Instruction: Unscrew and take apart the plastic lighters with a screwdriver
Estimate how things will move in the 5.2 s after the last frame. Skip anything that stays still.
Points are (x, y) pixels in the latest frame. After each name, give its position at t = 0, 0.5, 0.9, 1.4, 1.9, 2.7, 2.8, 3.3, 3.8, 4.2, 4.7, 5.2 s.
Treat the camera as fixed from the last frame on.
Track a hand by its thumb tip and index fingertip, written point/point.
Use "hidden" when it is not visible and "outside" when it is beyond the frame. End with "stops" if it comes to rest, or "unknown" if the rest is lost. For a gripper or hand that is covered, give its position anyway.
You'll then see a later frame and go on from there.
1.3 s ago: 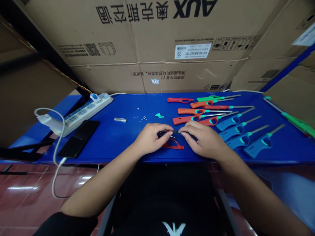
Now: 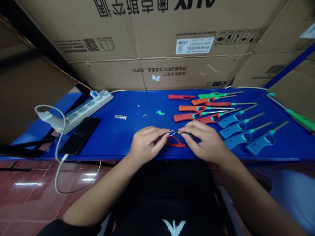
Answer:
lighter nozzle with wired igniter: (177, 132) (176, 133) (176, 133) (177, 135) (177, 136) (182, 135) (183, 133) (202, 124) (230, 118) (226, 89) (179, 101) (182, 105)
red lighter casing half: (181, 98) (181, 98) (181, 98) (181, 98) (181, 98) (181, 98) (181, 98) (181, 98) (193, 97) hidden hidden hidden
red lighter with teal trigger: (188, 117) (188, 117) (188, 117) (188, 117) (188, 117) (188, 117) (188, 117) (188, 117) (198, 117) (211, 117) (208, 118) (208, 118)
red lighter with teal trigger: (209, 119) (209, 119) (209, 119) (209, 119) (209, 119) (209, 119) (209, 119) (209, 119) (207, 124) (211, 129) stops
orange lighter with teal trigger: (192, 108) (192, 108) (192, 108) (192, 108) (192, 108) (192, 108) (192, 108) (192, 108) (206, 108) (216, 106) hidden hidden
orange lighter with teal trigger: (203, 101) (203, 101) (203, 101) (203, 101) (203, 101) (203, 101) (203, 101) (203, 101) (211, 100) (218, 99) (221, 97) (221, 97)
left hand: (168, 136)/(170, 132) (167, 138)/(171, 134) (167, 137)/(169, 135) (169, 139)/(173, 135) (172, 139)/(175, 135) (174, 138)/(177, 135) (175, 137)/(178, 134) (190, 87)/(189, 92) (211, 108)/(197, 97) (208, 95)/(204, 94) (149, 100)/(150, 100) (156, 111)/(159, 107)
right hand: (184, 136)/(178, 132) (183, 136)/(177, 133) (183, 137)/(177, 133) (183, 138)/(176, 134) (183, 140)/(175, 137) (183, 136)/(177, 139) (183, 134)/(177, 137) (210, 128)/(206, 127) (240, 121)/(234, 121) (232, 91)/(229, 92) (184, 99)/(181, 100) (186, 106)/(185, 108)

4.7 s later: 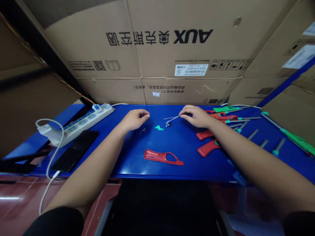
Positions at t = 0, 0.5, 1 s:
lighter nozzle with wired igniter: (177, 117) (180, 121) (186, 121)
left hand: (148, 116)/(150, 115) (155, 126)/(158, 123) (161, 161)/(163, 150)
right hand: (181, 116)/(179, 117) (184, 122)/(183, 123) (191, 120)/(188, 117)

